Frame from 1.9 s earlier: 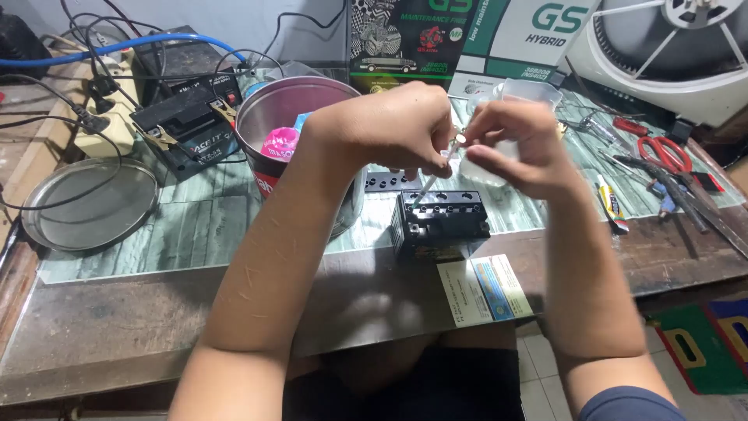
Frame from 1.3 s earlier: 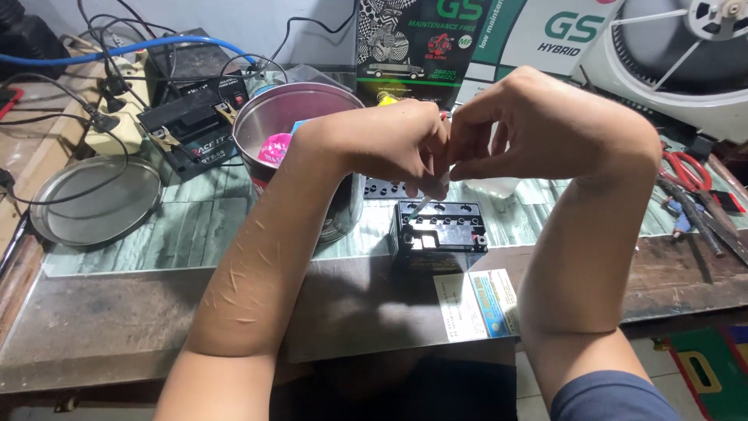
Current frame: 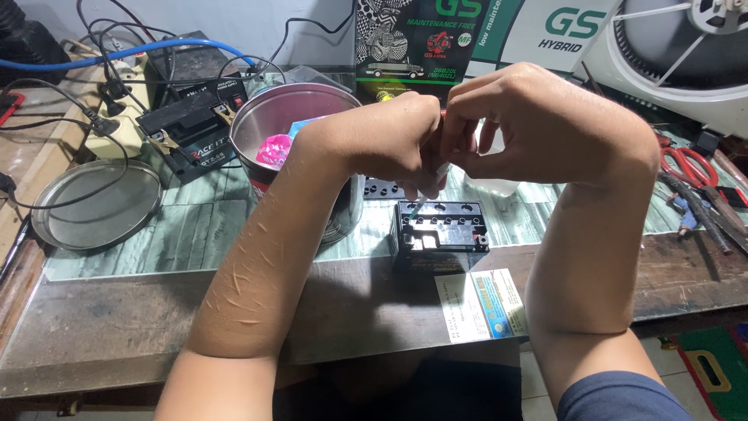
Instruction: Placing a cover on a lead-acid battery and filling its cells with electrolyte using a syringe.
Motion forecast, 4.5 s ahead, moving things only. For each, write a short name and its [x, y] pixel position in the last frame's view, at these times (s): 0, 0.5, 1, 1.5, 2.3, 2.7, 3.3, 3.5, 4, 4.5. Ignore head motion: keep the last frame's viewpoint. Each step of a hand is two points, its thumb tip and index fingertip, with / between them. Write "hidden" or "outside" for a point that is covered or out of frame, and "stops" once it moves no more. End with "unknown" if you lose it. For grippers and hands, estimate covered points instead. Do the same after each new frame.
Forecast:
thin plastic syringe with green needle hub: [434, 185] [436, 181] [440, 177] [442, 175] [446, 170] [450, 169] [452, 167] [453, 167] [451, 168] [444, 167]
left hand: [423, 182]/[428, 192] [421, 190]/[426, 197] [424, 192]/[419, 195] [434, 194]/[415, 191] [434, 193]/[421, 197] [434, 193]/[422, 196] [434, 197]/[422, 197] [435, 197]/[420, 194] [448, 192]/[459, 147] [407, 141]/[399, 109]
right hand: [461, 156]/[460, 161] [464, 152]/[463, 126] [461, 154]/[475, 107] [466, 141]/[482, 101] [486, 133]/[528, 91] [488, 130]/[531, 90] [500, 117]/[550, 84] [505, 117]/[556, 83] [482, 127]/[494, 104] [463, 129]/[485, 112]

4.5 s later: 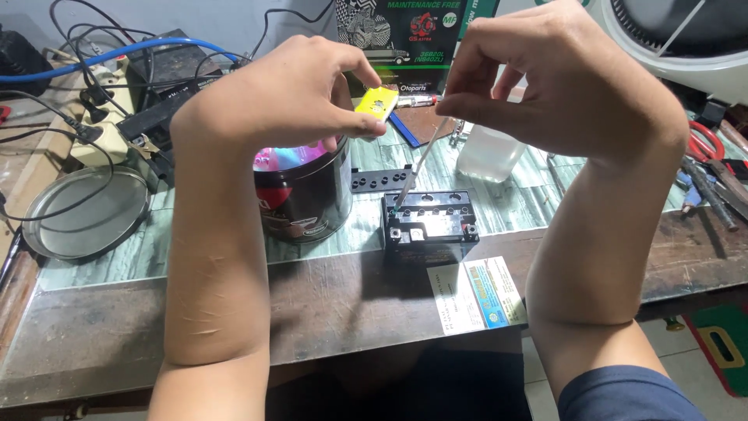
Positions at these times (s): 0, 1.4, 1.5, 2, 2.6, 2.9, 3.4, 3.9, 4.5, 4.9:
thin plastic syringe with green needle hub: [422, 158] [412, 156] [414, 153] [416, 151] [409, 147] [411, 138] [420, 127] [419, 45] [400, 52] [334, 57]
left hand: [384, 132]/[377, 98] [381, 152]/[367, 105] [379, 154]/[367, 104] [383, 155]/[371, 102] [370, 154]/[378, 85] [382, 118]/[363, 85] [388, 108]/[373, 82] outside/[442, 60] [412, 0]/[370, 53] outside/[393, 29]
right hand: [439, 116]/[461, 97] [409, 178]/[401, 170] [412, 172]/[402, 166] [415, 167]/[399, 158] [413, 165]/[403, 157] [411, 159]/[407, 150] [415, 145]/[409, 144] [397, 55]/[402, 37] [344, 74]/[386, 78] [330, 72]/[387, 74]

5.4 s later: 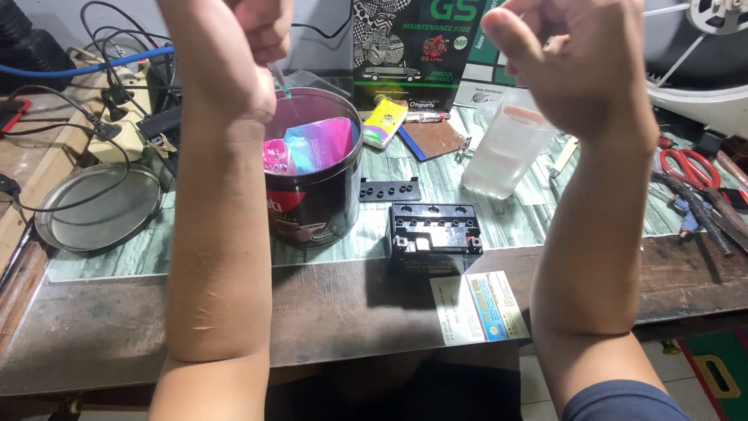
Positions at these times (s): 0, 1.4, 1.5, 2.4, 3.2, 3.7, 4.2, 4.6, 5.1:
left hand: outside/[234, 11] outside/[225, 10] outside/[227, 8] outside/[226, 4] outside/[270, 6] outside/[266, 6] outside/[257, 0] outside outside
right hand: [487, 12]/[500, 40] [506, 26]/[523, 54] [503, 26]/[519, 51] [488, 31]/[517, 60] [478, 36]/[509, 63] [474, 45]/[507, 67] [469, 51]/[503, 72] [460, 53]/[501, 76] [456, 56]/[498, 80]

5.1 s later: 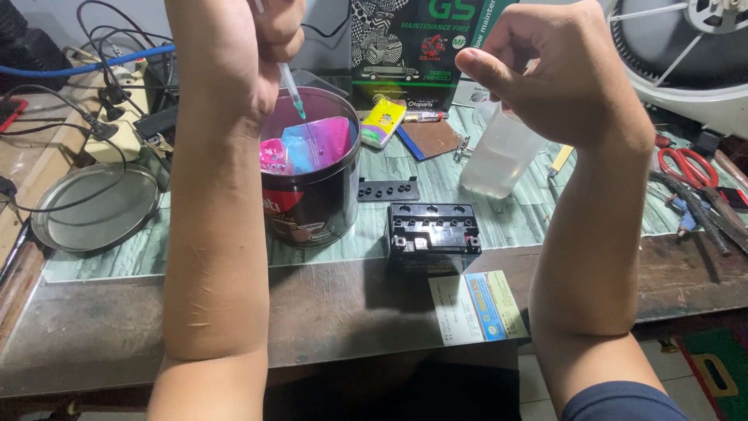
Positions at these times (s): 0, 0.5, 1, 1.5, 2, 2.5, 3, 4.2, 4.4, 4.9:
thin plastic syringe with green needle hub: [284, 70] [282, 64] [378, 75] [441, 73] [581, 156] [547, 182] [487, 176] [476, 201] [473, 205] [479, 199]
left hand: outside outside [373, 21]/[374, 26] [467, 23]/[505, 19] [437, 29]/[446, 31] [408, 52]/[379, 80] [456, 90]/[447, 75] [503, 182]/[457, 166] [486, 180]/[460, 171] [517, 179]/[492, 155]
right hand: [455, 55]/[497, 79] [446, 67]/[491, 90] [432, 97]/[472, 97] [421, 110]/[481, 113] [563, 153]/[545, 167] [536, 179]/[515, 195] [476, 186]/[463, 196] [491, 181]/[489, 195] [494, 188]/[489, 195] [500, 185]/[493, 202]

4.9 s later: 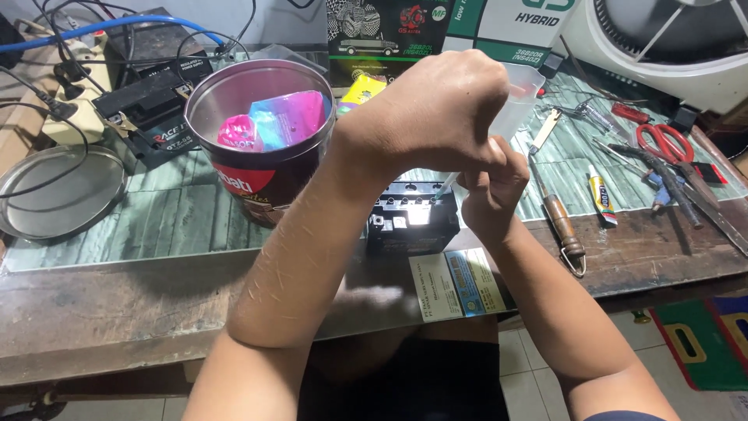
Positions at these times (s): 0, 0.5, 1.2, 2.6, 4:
thin plastic syringe with green needle hub: [453, 175] [454, 175] [459, 165] [467, 154] [471, 148]
left hand: [491, 153]/[466, 129] [491, 144]/[455, 113] [497, 121]/[467, 90] [474, 139]/[472, 146] [478, 99]/[451, 115]
right hand: [474, 160]/[469, 178] [474, 153]/[466, 175] [475, 147]/[459, 157] [475, 155]/[456, 150] [473, 151]/[457, 163]

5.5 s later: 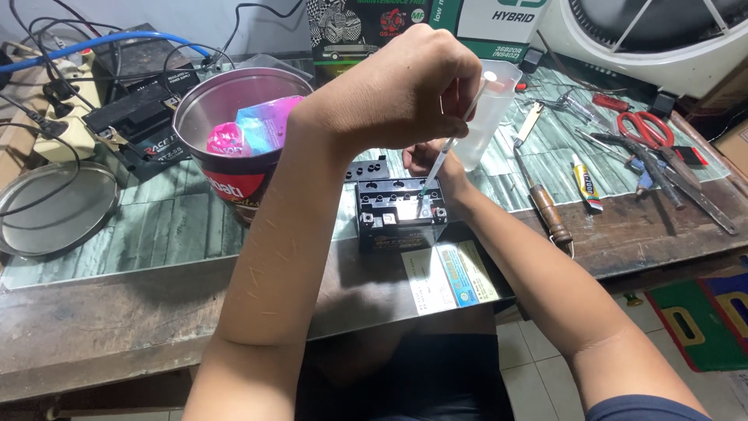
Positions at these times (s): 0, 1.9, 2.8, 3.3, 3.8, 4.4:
thin plastic syringe with green needle hub: [450, 143] hidden outside [205, 18] [215, 37] [208, 51]
right hand: [427, 138]/[408, 169] [420, 133]/[403, 174] stops

